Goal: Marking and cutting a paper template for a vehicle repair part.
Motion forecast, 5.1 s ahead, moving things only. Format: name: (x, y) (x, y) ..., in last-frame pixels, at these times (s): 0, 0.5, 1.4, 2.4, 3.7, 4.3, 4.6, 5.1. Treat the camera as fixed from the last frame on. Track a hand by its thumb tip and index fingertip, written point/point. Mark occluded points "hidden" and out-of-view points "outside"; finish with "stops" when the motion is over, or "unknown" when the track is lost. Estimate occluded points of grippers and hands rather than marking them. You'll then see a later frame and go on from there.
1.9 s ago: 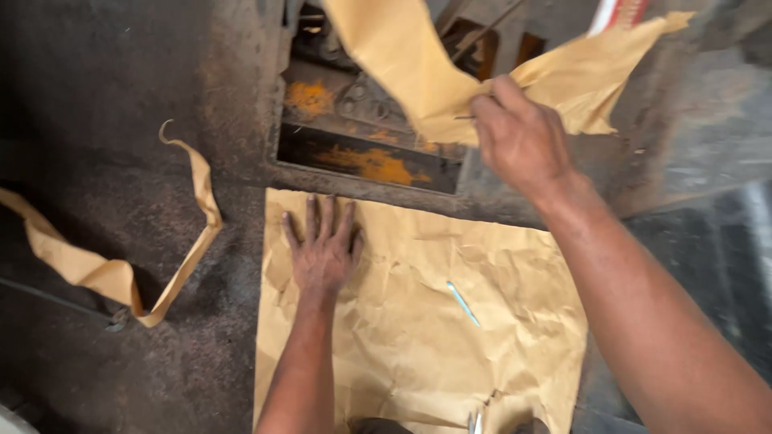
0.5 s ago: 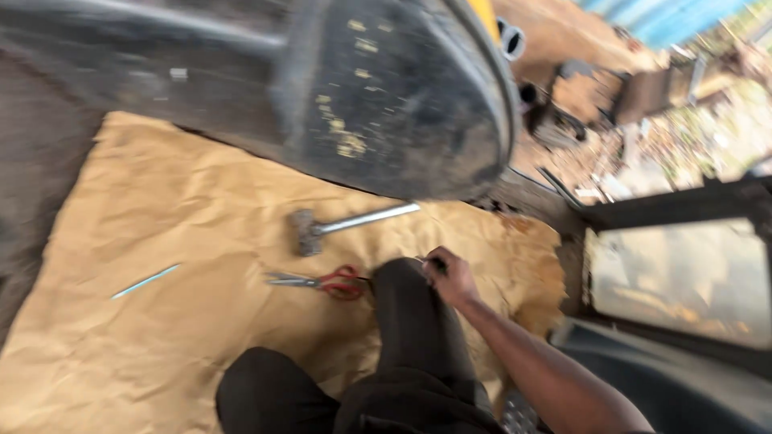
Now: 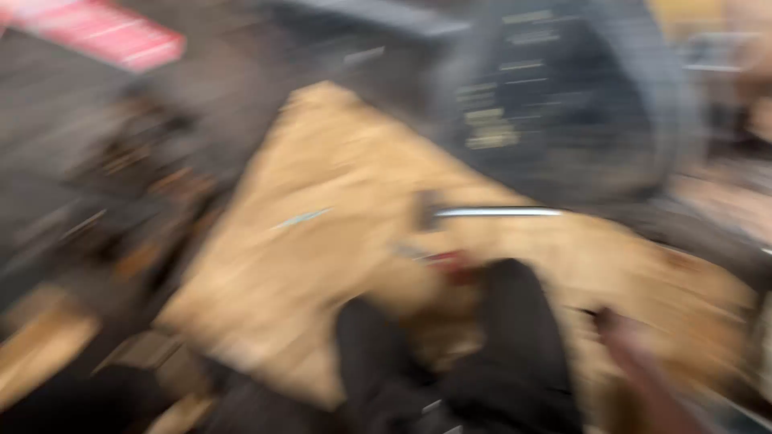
large brown paper sheet: (386, 235) (386, 235) (386, 235) (386, 235) (386, 235) (386, 235) (578, 286) (517, 273)
red-handled scissors: (434, 259) (434, 259) (435, 256) (329, 198) hidden hidden hidden hidden
small green-handled knife: (594, 315) (579, 263) (557, 286) hidden (555, 271) (582, 270) (597, 269) (622, 267)
right hand: (598, 314)/(601, 315) (575, 267)/(581, 264) (570, 279)/(588, 254) (562, 284)/(595, 263) (559, 278)/(595, 256) (675, 275)/(684, 264) (688, 246)/(686, 267) (608, 276)/(613, 274)

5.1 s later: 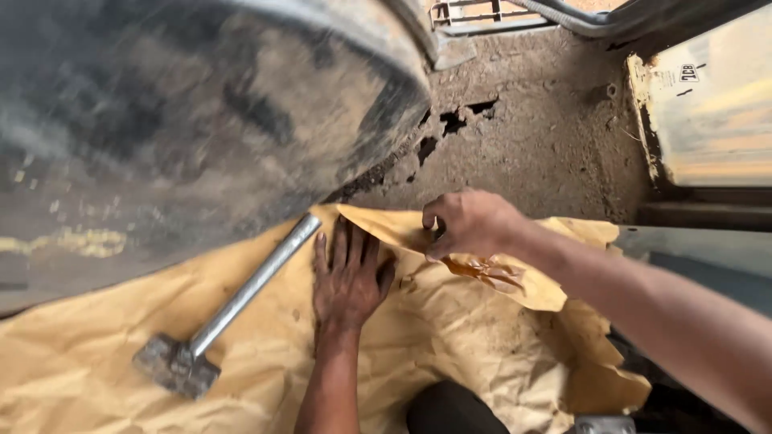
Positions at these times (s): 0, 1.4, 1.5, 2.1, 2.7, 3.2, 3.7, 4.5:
large brown paper sheet: (338, 338) (381, 324) (387, 299) (427, 258) stops
small green-handled knife: (434, 227) (519, 123) (508, 106) (523, 162) (534, 205) (544, 200) (534, 330) (522, 316)
left hand: (395, 259)/(373, 222) (396, 257)/(378, 217) (415, 248)/(402, 207) (467, 210)/(448, 164) (482, 206)/(463, 154) (513, 242)/(502, 188) (519, 251)/(539, 221) (548, 254)/(555, 216)
right hand: (426, 261)/(433, 238) (463, 155)/(466, 145) (459, 142)/(462, 133) (484, 192)/(492, 144) (514, 218)/(536, 158) (521, 218)/(547, 162) (526, 305)/(524, 298) (536, 303)/(526, 286)

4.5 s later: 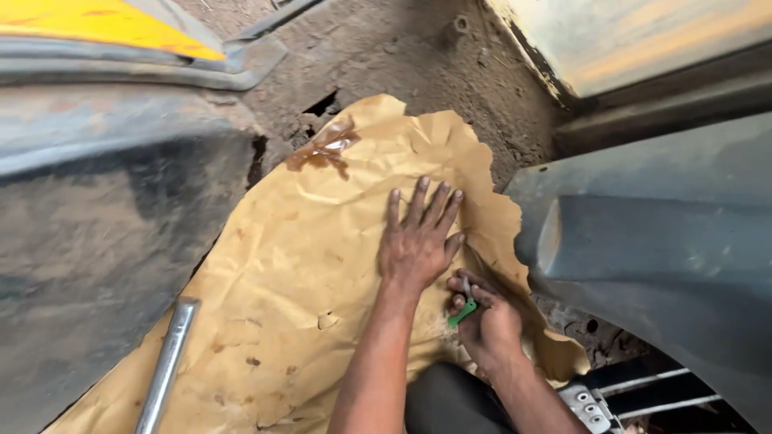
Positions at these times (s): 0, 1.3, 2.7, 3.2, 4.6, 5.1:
large brown paper sheet: (320, 295) (320, 295) (320, 295) (320, 295) (343, 285) (369, 278)
small green-handled knife: (464, 307) (451, 293) (375, 217) (376, 219) (375, 215) (383, 220)
left hand: (464, 236)/(459, 192) (336, 293)/(292, 259) (336, 273)/(288, 235) (337, 271)/(289, 235) (316, 277)/(306, 230) (312, 272)/(303, 227)
right hand: (474, 289)/(461, 272) (448, 281)/(440, 258) (372, 215)/(378, 211) (371, 217)/(378, 213) (361, 220)/(376, 209) (367, 220)/(383, 222)

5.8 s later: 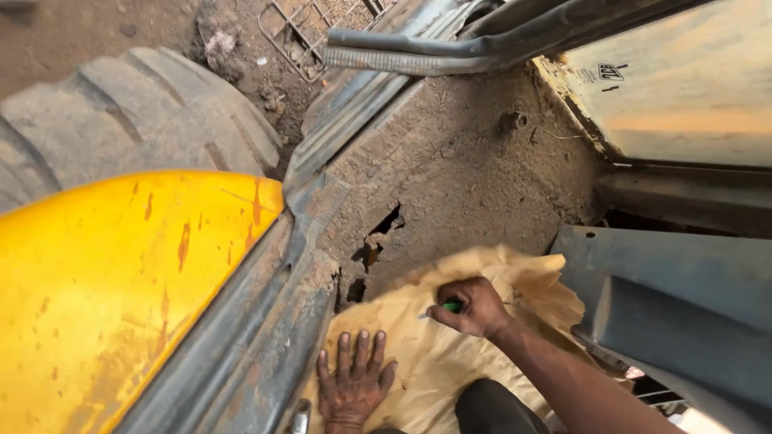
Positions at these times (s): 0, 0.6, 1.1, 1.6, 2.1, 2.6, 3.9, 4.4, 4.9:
large brown paper sheet: (428, 356) (422, 359) (412, 344) (376, 301) stops
small green-handled knife: (448, 307) (449, 303) (465, 303) (534, 371) (541, 365) hidden hidden hidden hidden
left hand: (393, 364)/(383, 334) (397, 359)/(384, 330) (407, 363)/(395, 335) (410, 365)/(392, 331) (504, 388)/(508, 356) (521, 376)/(527, 347) (513, 372)/(521, 347) (550, 420)/(558, 389) (558, 423)/(579, 389)
right hand: (433, 314)/(440, 305) (434, 309)/(446, 300) (452, 312)/(455, 295) (531, 370)/(537, 366) (540, 368)/(549, 364) (572, 407)/(578, 405) (576, 386)/(583, 379) (579, 411)/(579, 408) (571, 416)/(587, 411)

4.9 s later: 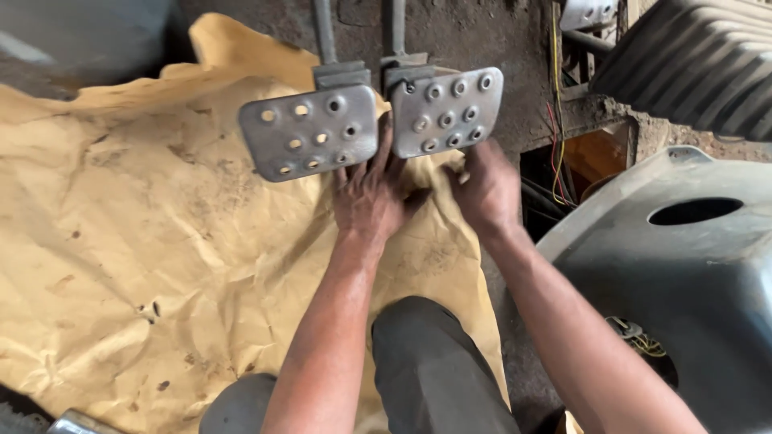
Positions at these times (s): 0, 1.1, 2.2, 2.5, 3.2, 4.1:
small green-handled knife: hidden (414, 182) (374, 204) (362, 210) (346, 209) (344, 207)
left hand: (427, 195)/(405, 129) (242, 153)/(174, 101) (235, 155)/(194, 105) (238, 153)/(200, 104) (244, 151)/(203, 100) (244, 150)/(202, 99)
right hand: (446, 168)/(461, 141) (406, 182)/(413, 125) (404, 191)/(423, 143) (359, 211)/(356, 167) (345, 205)/(338, 163) (342, 203)/(337, 163)

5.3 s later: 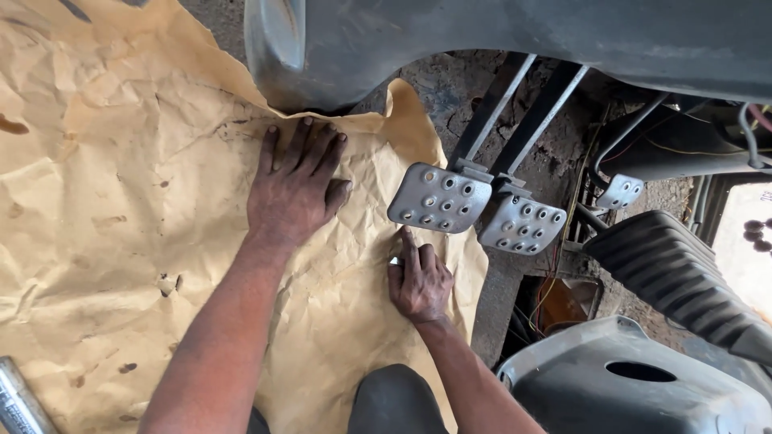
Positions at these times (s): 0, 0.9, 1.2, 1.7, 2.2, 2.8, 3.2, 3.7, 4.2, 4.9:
small green-handled knife: (397, 262) (398, 261) (395, 262) (393, 262) (357, 214) hidden hidden hidden (259, 112) (253, 108)
left hand: (348, 185)/(338, 137) (347, 185)/(338, 137) (345, 184)/(332, 136) (292, 175)/(264, 120) (284, 173)/(236, 108) (280, 163)/(235, 107) (285, 171)/(238, 108) (288, 172)/(242, 109) (279, 164)/(243, 109) (267, 151)/(239, 107)
right hand: (394, 259)/(408, 224) (395, 259)/(409, 225) (393, 262)/(406, 227) (389, 260)/(402, 227) (357, 223)/(354, 214) (273, 120)/(282, 124) (271, 121)/(276, 126) (273, 116)/(274, 114) (264, 119)/(274, 107) (261, 108)/(263, 119)

